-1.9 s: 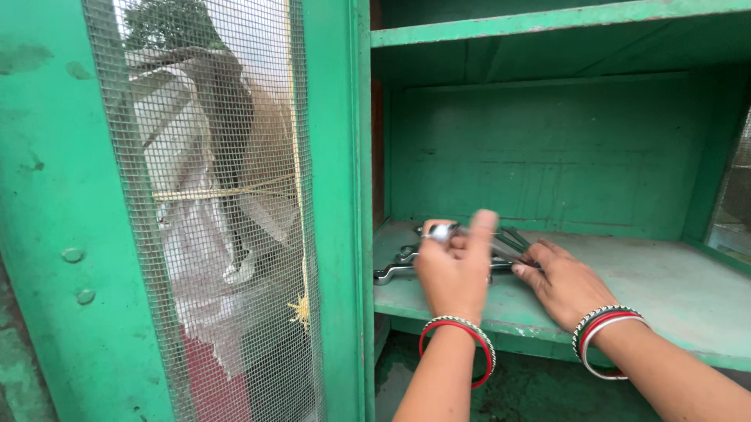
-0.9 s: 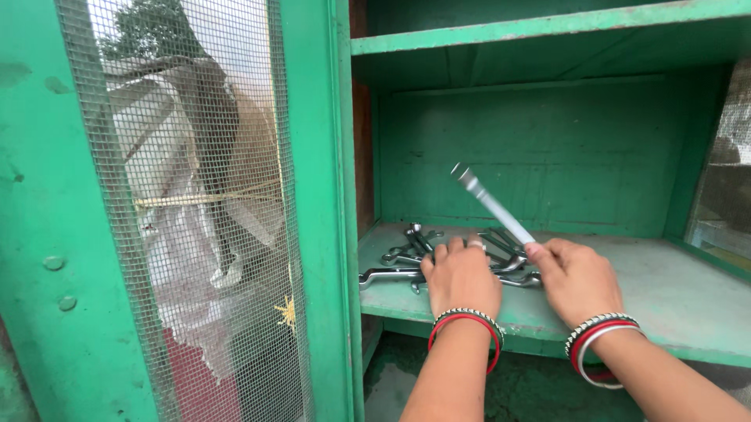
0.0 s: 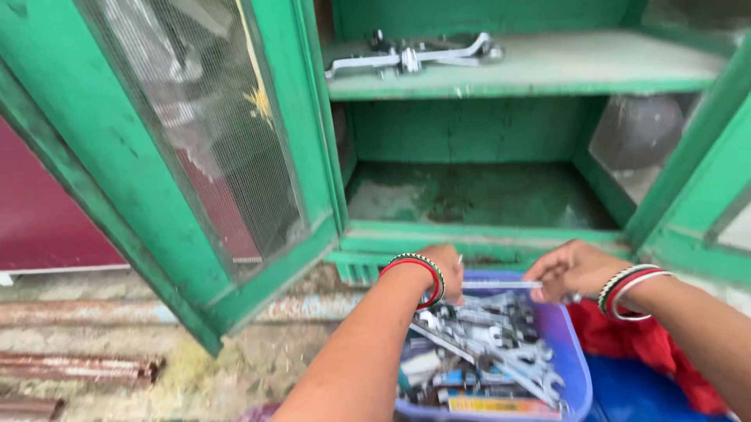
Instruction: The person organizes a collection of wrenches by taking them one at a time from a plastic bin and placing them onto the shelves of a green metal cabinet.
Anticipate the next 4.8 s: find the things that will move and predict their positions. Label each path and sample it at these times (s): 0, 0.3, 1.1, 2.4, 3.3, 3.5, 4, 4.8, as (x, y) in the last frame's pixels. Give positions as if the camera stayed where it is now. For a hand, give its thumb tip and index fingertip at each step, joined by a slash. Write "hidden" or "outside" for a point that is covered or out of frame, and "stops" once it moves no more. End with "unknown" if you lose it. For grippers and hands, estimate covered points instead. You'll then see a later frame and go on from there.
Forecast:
chrome ring spanner: (505, 285) (496, 359) hidden hidden hidden hidden hidden hidden
long chrome ring spanner: (393, 59) (393, 59) (393, 59) (393, 59) (464, 50) (469, 51) (484, 29) outside
left hand: (456, 305)/(446, 291) (458, 376)/(456, 361) (467, 41)/outside (471, 36)/(466, 36) (435, 33)/(431, 36) (438, 22)/(424, 1) (451, 7)/(414, 17) (467, 7)/outside
right hand: (534, 287)/(525, 281) (547, 375)/(528, 361) (499, 44)/outside (485, 38)/(486, 13) (480, 43)/(479, 38) (484, 41)/(483, 35) (524, 10)/(521, 4) (513, 17)/(521, 26)

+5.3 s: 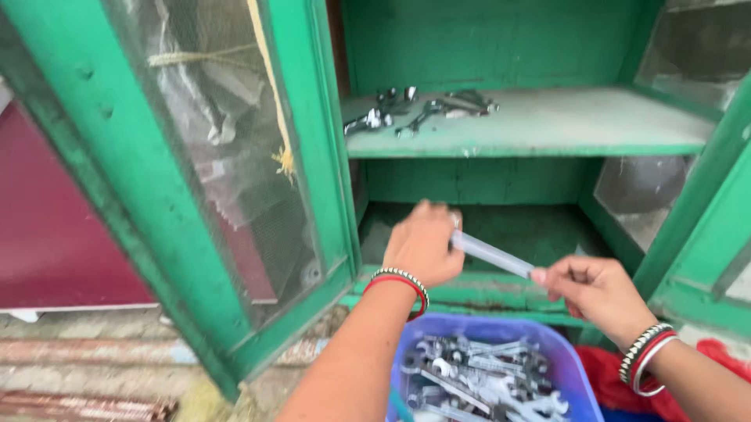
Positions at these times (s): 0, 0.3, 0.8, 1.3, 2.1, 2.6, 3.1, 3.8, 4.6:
long chrome ring spanner: (494, 256) (493, 407) outside stops
silver open-end wrench: (469, 80) (469, 80) (469, 80) (469, 80) (469, 80) hidden hidden (491, 102) (490, 101)
left hand: (452, 243)/(453, 233) (433, 418)/(420, 397) (465, 416)/(461, 390) (470, 157)/(479, 115) (471, 104)/(455, 95) (497, 92)/(479, 84) (488, 96)/(482, 97) (474, 119)/(473, 119) (471, 115)/(467, 116)
right hand: (544, 268)/(547, 280) outside/(549, 407) outside/(516, 396) (506, 173)/(512, 125) (478, 109)/(482, 90) (492, 115)/(500, 87) (498, 117)/(504, 96) (499, 107)/(493, 93) (484, 105)/(489, 111)

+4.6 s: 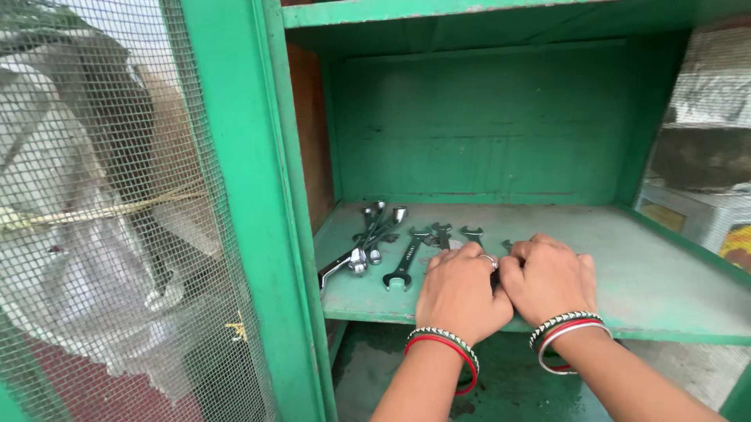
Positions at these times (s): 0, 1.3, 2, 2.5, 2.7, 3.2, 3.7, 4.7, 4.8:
small open-end wrench: (481, 249) (509, 357) outside outside hidden hidden hidden hidden hidden
silver open-end wrench: (514, 252) (568, 331) outside outside hidden hidden hidden hidden hidden
flat steel wrench: (442, 237) (442, 237) (442, 237) (442, 237) (442, 237) (442, 237) (442, 237) (457, 244) (459, 246)
left hand: (497, 282)/(490, 276) (532, 397)/(515, 383) outside outside outside (470, 367)/(474, 320) (453, 261)/(431, 257) (435, 265)/(438, 256) (434, 265)/(437, 257)
right hand: (509, 262)/(513, 264) (595, 365)/(599, 357) outside outside outside (523, 379)/(517, 333) (464, 283)/(463, 259) (461, 269)/(465, 266) (472, 270)/(473, 268)

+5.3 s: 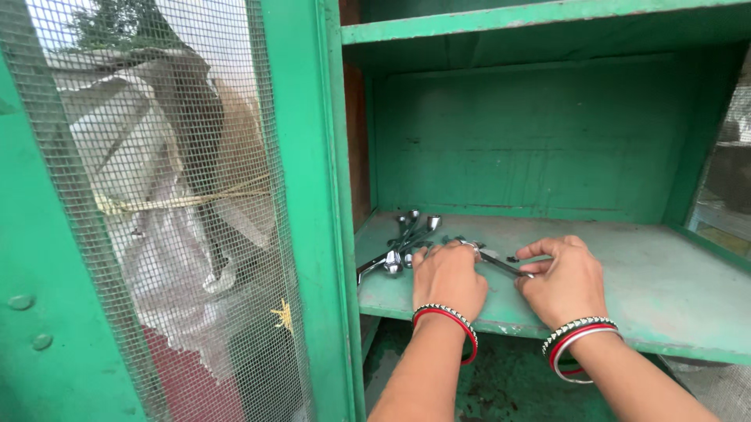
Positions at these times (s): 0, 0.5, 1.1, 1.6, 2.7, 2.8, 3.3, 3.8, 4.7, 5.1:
flat steel wrench: (502, 265) (497, 256) (512, 255) (560, 417) hidden hidden hidden hidden hidden hidden
double open-end wrench: (445, 279) (445, 279) (445, 279) (445, 279) (445, 279) (445, 279) hidden hidden (496, 262) hidden
left hand: (469, 273)/(475, 260) (469, 272)/(473, 245) (476, 268)/(475, 237) outside outside/(540, 396) (510, 379)/(527, 332) (484, 254)/(461, 247) (455, 262)/(447, 261) (484, 274)/(488, 253) (493, 273)/(482, 250)
right hand: (520, 284)/(523, 262) (519, 269)/(530, 273) (532, 254)/(532, 271) outside outside/(566, 420) (556, 412)/(555, 362) (503, 262)/(504, 245) (496, 260)/(509, 251) (508, 264)/(504, 249) (510, 270)/(509, 268)

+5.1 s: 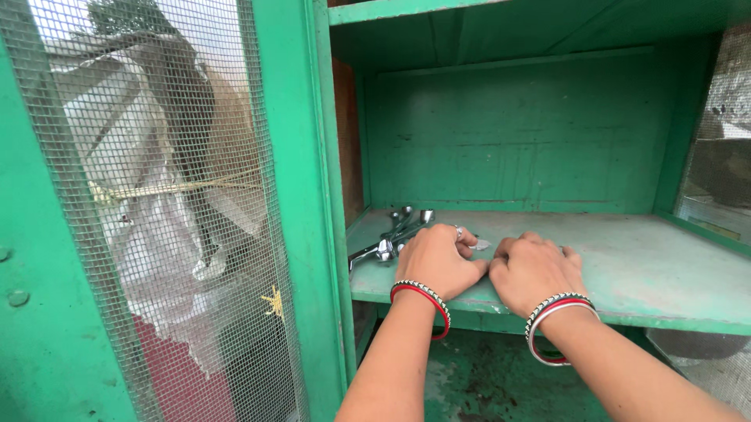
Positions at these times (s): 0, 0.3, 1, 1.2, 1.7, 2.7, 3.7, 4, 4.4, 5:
double open-end wrench: hidden hidden hidden hidden hidden hidden (533, 278) (507, 279) (554, 324) outside
left hand: (483, 265)/(472, 244) (490, 266)/(472, 246) (492, 268)/(466, 247) (483, 269)/(464, 262) (482, 266)/(469, 265) (484, 264)/(463, 259) (483, 265)/(461, 266) (490, 287)/(480, 281) (512, 349)/(513, 336) outside
right hand: (501, 264)/(501, 262) (501, 262)/(505, 259) (492, 269)/(507, 270) (486, 266)/(504, 269) (503, 266)/(498, 266) (501, 266)/(500, 262) (495, 265)/(509, 265) (505, 266)/(510, 265) (587, 342)/(588, 311) outside

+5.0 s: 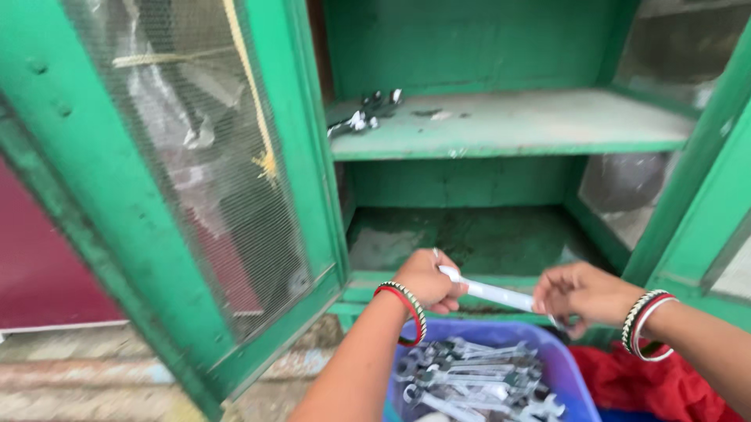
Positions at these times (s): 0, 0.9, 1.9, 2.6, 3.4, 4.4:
large chrome ring spanner: (378, 109) (378, 109) (378, 109) (372, 100) (470, 89) (466, 276)
offset chrome ring spanner: (347, 124) (347, 124) (347, 124) (344, 115) (367, 106) (375, 106)
left hand: (463, 279)/(455, 273) (449, 158)/(454, 130) (398, 108)/(370, 90) (378, 93)/(376, 86) (425, 91)/(437, 69) (419, 290)/(393, 286)
right hand: (537, 305)/(533, 305) (477, 183)/(472, 153) (437, 104)/(449, 105) (440, 103)/(448, 106) (454, 92)/(456, 90) (506, 276)/(536, 275)

